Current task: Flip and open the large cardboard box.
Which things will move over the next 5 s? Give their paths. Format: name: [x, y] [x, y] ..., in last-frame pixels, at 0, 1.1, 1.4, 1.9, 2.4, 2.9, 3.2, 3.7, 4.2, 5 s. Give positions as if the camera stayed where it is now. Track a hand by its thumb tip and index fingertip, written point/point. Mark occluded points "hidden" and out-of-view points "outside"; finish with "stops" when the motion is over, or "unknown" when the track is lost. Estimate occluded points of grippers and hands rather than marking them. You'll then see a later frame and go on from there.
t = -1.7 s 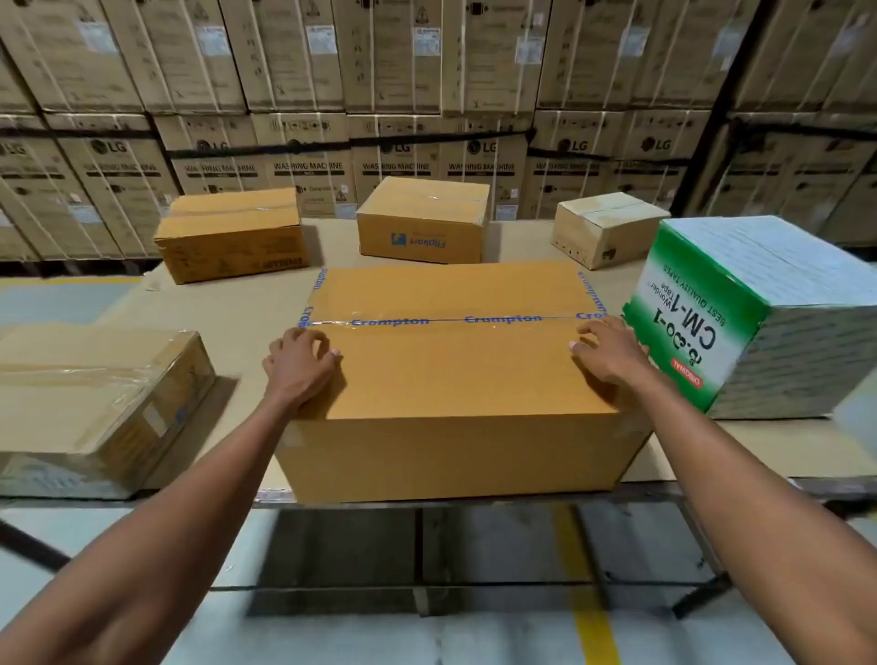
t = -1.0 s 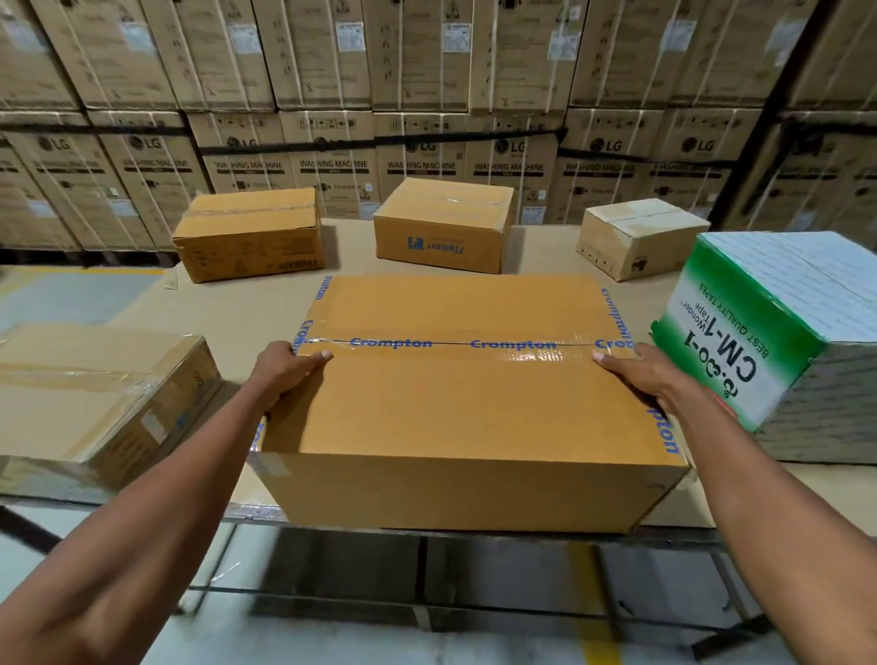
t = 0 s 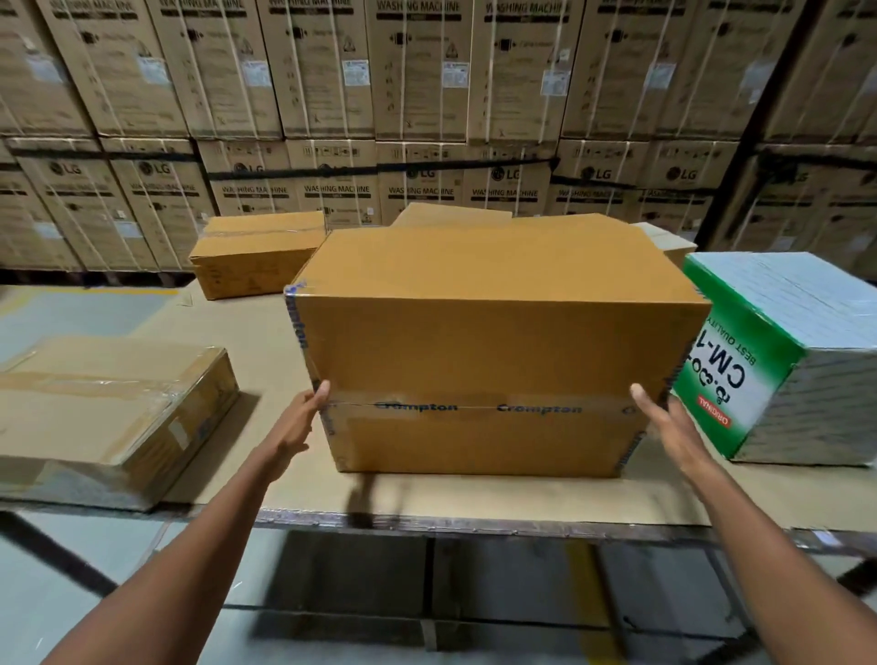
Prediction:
large brown Crompton cardboard box: [491, 343] [489, 297] [490, 318] [484, 401] [478, 403] [479, 408] [481, 409] [482, 411] [488, 413] [479, 438]
left hand: [330, 377]/[324, 389] [306, 353]/[310, 346] [321, 437]/[323, 424] [333, 487]/[326, 477] [313, 522]/[310, 481] [310, 538]/[313, 484] [311, 539]/[312, 483] [306, 506]/[305, 470] [297, 400]/[286, 380] [313, 454]/[324, 467]
right hand: [631, 384]/[659, 382] [683, 360]/[681, 353] [651, 452]/[658, 429] [618, 490]/[642, 476] [646, 522]/[647, 491] [648, 532]/[649, 499] [646, 532]/[651, 501] [654, 512]/[649, 484] [678, 385]/[687, 373] [634, 502]/[636, 460]

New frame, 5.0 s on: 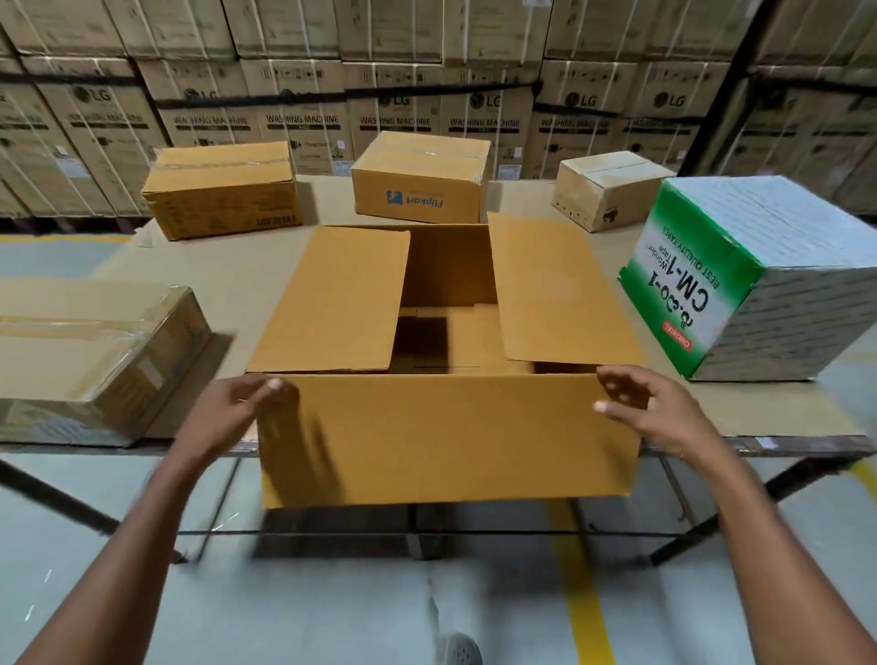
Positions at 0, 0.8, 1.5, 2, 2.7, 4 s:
left hand: [284, 380]/[296, 392] [451, 353]/[435, 379] [342, 325]/[301, 288] [338, 365]/[303, 353] [338, 365]/[309, 360] [363, 363]/[328, 330]
right hand: [591, 411]/[596, 375] [498, 431]/[518, 378] [499, 433]/[517, 378] [497, 383]/[503, 355] [526, 301]/[551, 262] [607, 374]/[621, 355]

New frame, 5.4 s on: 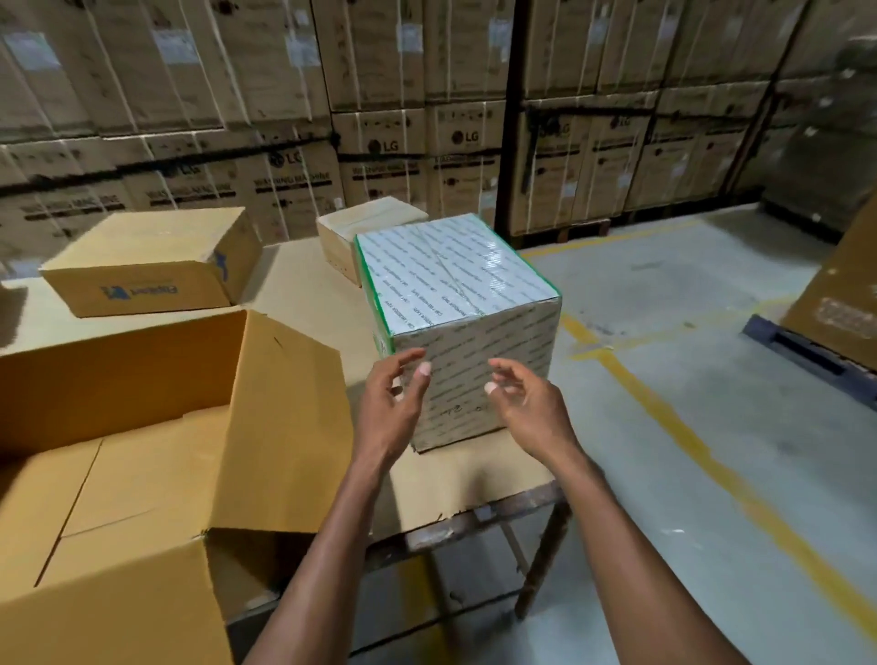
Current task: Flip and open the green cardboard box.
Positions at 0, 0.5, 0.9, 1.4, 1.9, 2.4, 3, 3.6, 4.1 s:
green and white CM-1 tape box: [459, 326] [458, 326] [455, 324] [428, 284] [429, 312] [446, 299] [435, 268] [458, 342] [475, 332]
left hand: [428, 363]/[427, 349] [421, 288]/[389, 283] [433, 293]/[418, 289] [429, 358]/[388, 325] [410, 350]/[399, 376] [393, 260]/[380, 270] [428, 348]/[387, 329] [453, 410]/[407, 384] [466, 331]/[431, 289]
right hand: [489, 387]/[488, 364] [525, 274]/[533, 259] [524, 275]/[515, 278] [525, 332]/[527, 291] [524, 349]/[526, 328] [520, 228]/[512, 240] [539, 320]/[544, 292] [554, 387]/[550, 352] [549, 308]/[556, 264]

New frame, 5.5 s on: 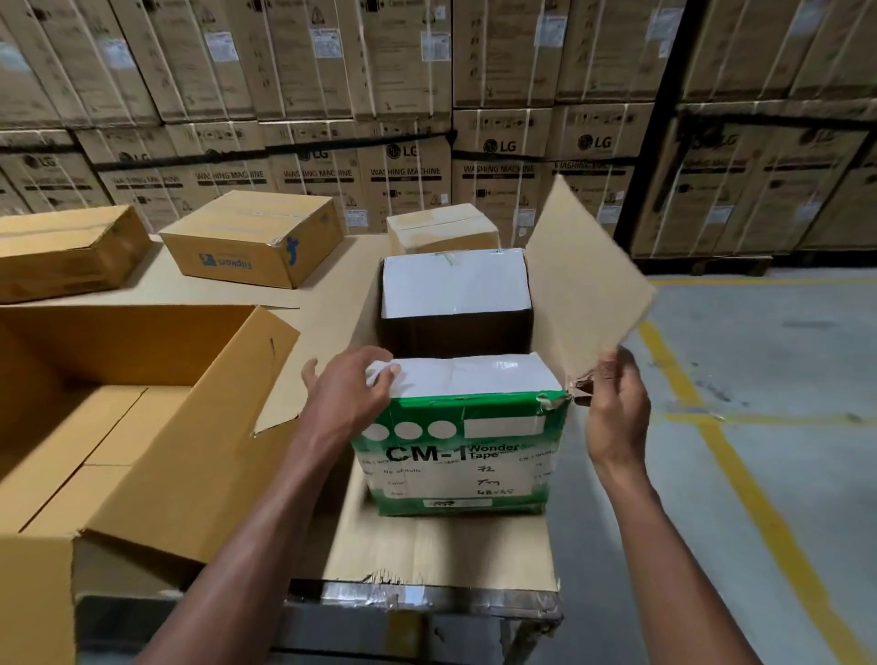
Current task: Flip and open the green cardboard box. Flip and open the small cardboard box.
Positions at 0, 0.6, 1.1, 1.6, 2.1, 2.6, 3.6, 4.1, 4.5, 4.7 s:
green and white CM-1 tape box: [459, 377] [460, 381] [457, 383] [463, 391] [462, 385] [456, 379] [461, 397] [435, 370] stops
left hand: [392, 364]/[391, 357] [446, 353]/[443, 357] [414, 253]/[421, 265] [460, 443]/[455, 401] [466, 428]/[450, 405] [464, 421]/[450, 397] [466, 413]/[457, 374] [562, 444]/[576, 432] [779, 558]/[799, 557] [818, 554]/[837, 554]
right hand: [613, 349]/[589, 351] [597, 409]/[611, 420] [660, 316]/[658, 299] [498, 348]/[493, 349] [472, 380]/[493, 362] [464, 307]/[468, 243] [461, 296]/[468, 252] [639, 386]/[634, 366] [844, 579]/[834, 562] outside

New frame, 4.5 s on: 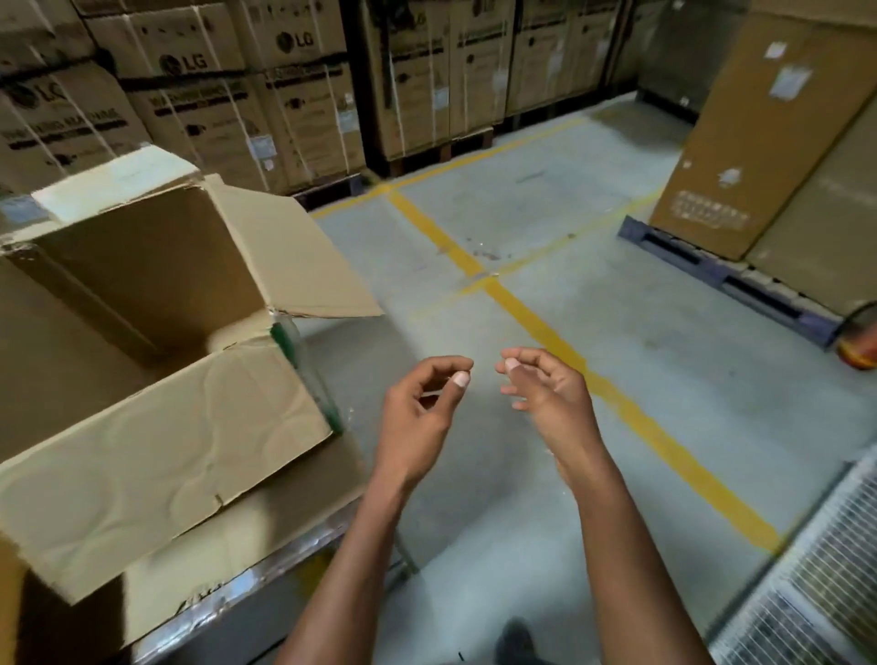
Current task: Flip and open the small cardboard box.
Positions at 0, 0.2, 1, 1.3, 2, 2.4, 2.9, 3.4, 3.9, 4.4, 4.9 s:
small pale cardboard box: [116, 185] [116, 185] [116, 185] [116, 185] [116, 185] [150, 190] [142, 202] [106, 174] [106, 168] [109, 145] [105, 163]
left hand: [464, 376]/[474, 368] [500, 355]/[509, 349] [426, 209]/[429, 211] [354, 195]/[358, 193] [243, 157]/[245, 159] [155, 157]/[144, 181] [145, 168]/[130, 180] [147, 157]/[112, 157] [142, 146]/[126, 157] [96, 108]/[103, 133] [158, 153]/[138, 162]
right hand: [509, 365]/[502, 356] [572, 352]/[566, 347] [464, 207]/[458, 202] [395, 175]/[390, 173] [262, 143]/[258, 146] [171, 130]/[162, 130] [126, 156]/[113, 165] [141, 144]/[111, 135] [138, 133]/[125, 137] [86, 67]/[96, 97] [146, 128]/[125, 125]

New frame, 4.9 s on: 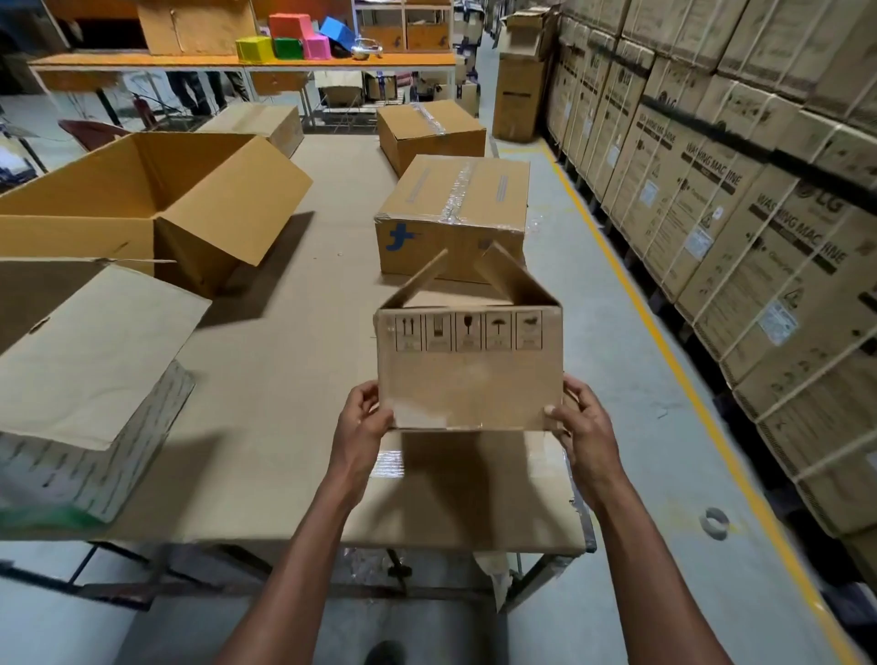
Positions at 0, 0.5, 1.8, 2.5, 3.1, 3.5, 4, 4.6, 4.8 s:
small pale cardboard box: [469, 357] [468, 401] [466, 410] [467, 409] [461, 428] [465, 412] stops
left hand: [395, 416]/[389, 388] [404, 459]/[374, 406] [343, 443]/[367, 440] [395, 397]/[392, 387] [401, 458]/[413, 467] [442, 411]/[454, 411] [455, 361]/[442, 326] [441, 333]/[433, 306] [445, 336]/[432, 309]
right hand: [549, 414]/[551, 382] [528, 485]/[543, 437] [577, 459]/[582, 450] [587, 430]/[581, 434] [466, 509]/[460, 443] [468, 484]/[468, 454] [460, 503]/[465, 429] [464, 500]/[477, 436] [467, 502]/[476, 444]

